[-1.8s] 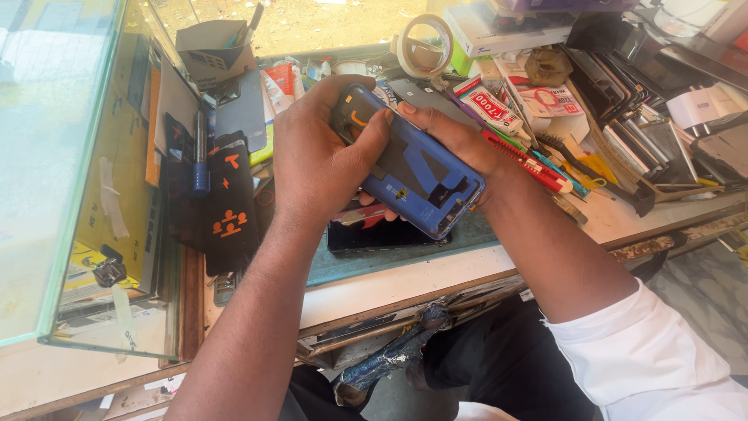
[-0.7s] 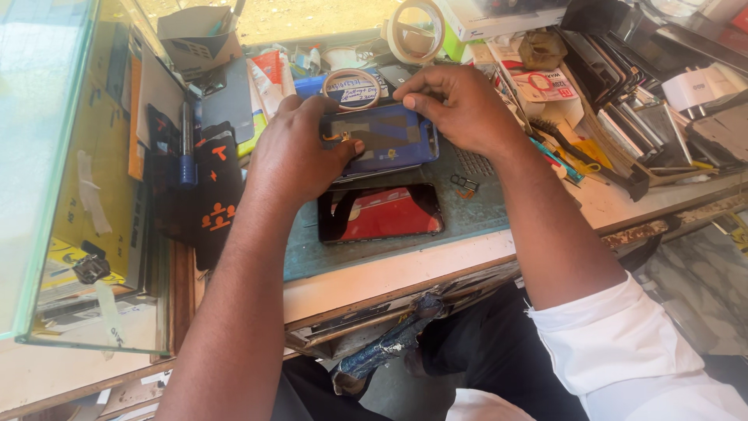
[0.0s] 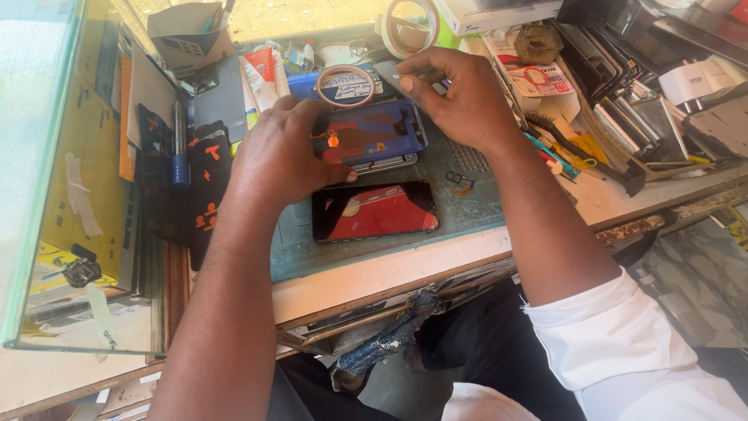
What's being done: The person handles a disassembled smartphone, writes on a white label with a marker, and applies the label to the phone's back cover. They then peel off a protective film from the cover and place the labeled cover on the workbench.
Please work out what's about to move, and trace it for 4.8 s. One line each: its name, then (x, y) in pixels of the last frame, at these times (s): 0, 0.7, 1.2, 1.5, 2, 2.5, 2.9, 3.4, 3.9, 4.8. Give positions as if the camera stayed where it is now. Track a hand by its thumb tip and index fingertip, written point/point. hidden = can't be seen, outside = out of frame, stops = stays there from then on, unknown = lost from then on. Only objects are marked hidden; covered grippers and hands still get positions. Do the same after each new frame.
blue phone back cover: (367, 132) (328, 67) (330, 67) (316, 56) (318, 54) (328, 59) (332, 63) (330, 67) (342, 73) (370, 148)
silver phone body with white battery: (374, 161) (354, 151) (359, 154) (367, 128) (363, 130) (365, 162) (358, 158) (359, 158) (361, 147) (364, 123)
left hand: (347, 180)/(324, 111) (323, 124)/(273, 71) (327, 124)/(274, 67) (320, 106)/(261, 63) (325, 104)/(268, 62) (333, 115)/(271, 63) (336, 117)/(282, 74) (338, 115)/(283, 75) (338, 124)/(292, 81) (361, 189)/(334, 122)
right hand: (402, 84)/(404, 71) (399, 174)/(389, 137) (403, 181)/(391, 129) (396, 142)/(400, 94) (401, 124)/(403, 100) (413, 188)/(398, 136) (406, 186)/(398, 134) (404, 183)/(396, 132) (402, 169)/(391, 121) (417, 92)/(416, 86)

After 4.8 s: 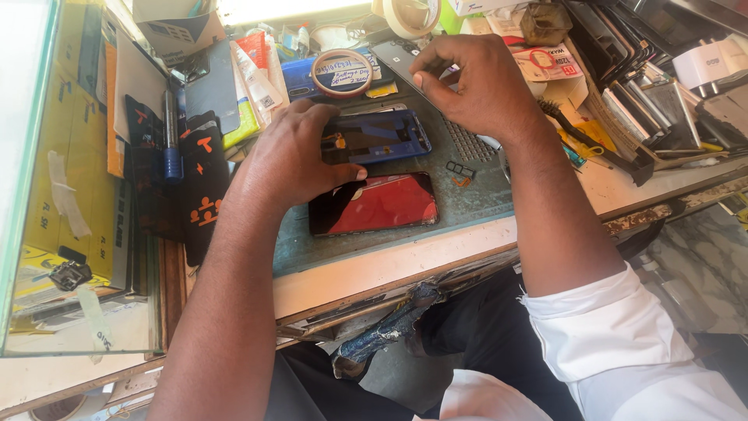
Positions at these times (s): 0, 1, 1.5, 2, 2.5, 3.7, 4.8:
gray precision screwdriver: (490, 141) (490, 141) (483, 131) (503, 105) (497, 157) (485, 166) (478, 170)
left hand: (360, 179)/(331, 109) (361, 130)/(350, 123) (394, 207)/(379, 164) (387, 244)/(379, 182) (382, 242)/(382, 183) (337, 137)/(322, 124) (373, 247)/(368, 184)
right hand: (417, 77)/(417, 70) (469, 10)/(479, 41) (488, 137)/(497, 128) (495, 112)/(504, 99) (474, 171)/(479, 160) (467, 186)/(476, 171) (465, 182)/(466, 169)

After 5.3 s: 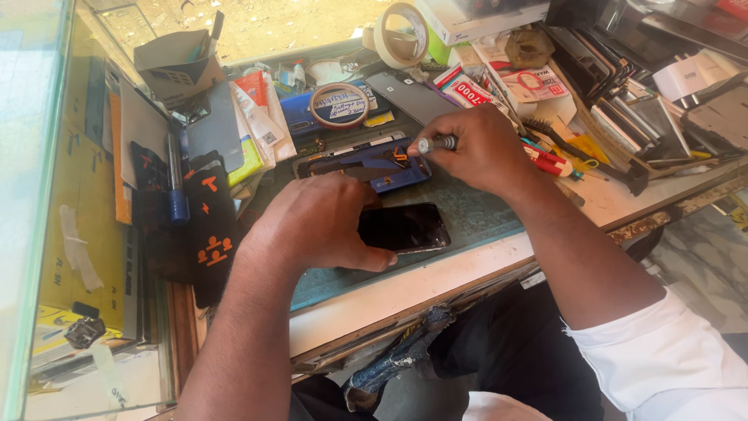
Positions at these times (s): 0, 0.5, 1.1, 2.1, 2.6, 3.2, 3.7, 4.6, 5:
black smartphone with exposed internals: (389, 230) (381, 197) (396, 215) (409, 143) (406, 214) (404, 225) stops
gray precision screwdriver: (444, 143) (458, 150) (460, 132) (489, 143) (455, 161) (446, 156) (465, 122) (463, 138) (455, 162)
left hand: (384, 266)/(366, 219) (382, 188)/(372, 182) (396, 192)/(389, 182) (380, 138)/(366, 119) (376, 196)/(362, 197) (371, 210)/(362, 209) (364, 203)/(363, 194) (358, 187)/(343, 179) (363, 199)/(357, 189)
right hand: (425, 152)/(418, 144) (436, 144)/(435, 140) (440, 133)/(439, 124) (448, 148)/(436, 138) (425, 183)/(422, 166) (426, 167)/(428, 170) (440, 130)/(454, 121) (456, 141)/(463, 87) (448, 166)/(442, 123)

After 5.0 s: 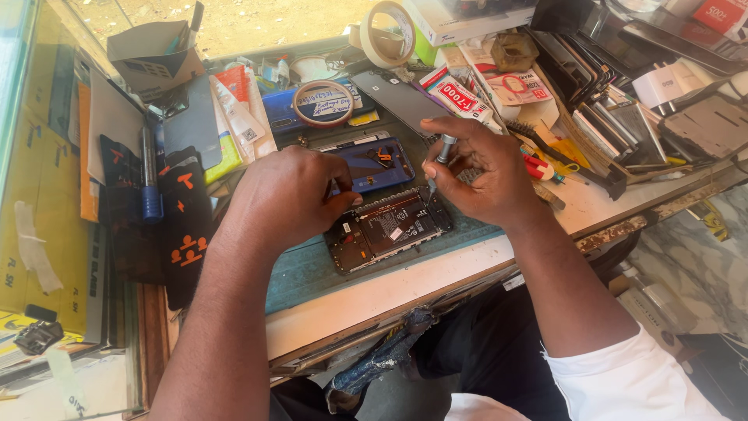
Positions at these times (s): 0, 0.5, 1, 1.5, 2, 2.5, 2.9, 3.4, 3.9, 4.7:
gray precision screwdriver: (439, 164) (444, 166) (446, 168) (439, 171) (443, 164) (441, 164) (441, 163) (440, 163) (437, 162) (423, 97)
left hand: (347, 198)/(341, 188) (352, 202)/(346, 190) (354, 201)/(347, 191) (353, 202)/(347, 192) (352, 200)/(348, 192) (352, 200)/(347, 191) (351, 201)/(347, 191) (351, 199)/(347, 191) (350, 198)/(347, 191) (343, 183)/(334, 174)
right hand: (432, 168)/(427, 124) (421, 184)/(425, 137) (420, 185)/(424, 141) (427, 191)/(417, 143) (441, 174)/(424, 128) (445, 172)/(424, 131) (454, 171)/(424, 128) (446, 170)/(420, 124) (435, 177)/(423, 124) (421, 108)/(421, 71)

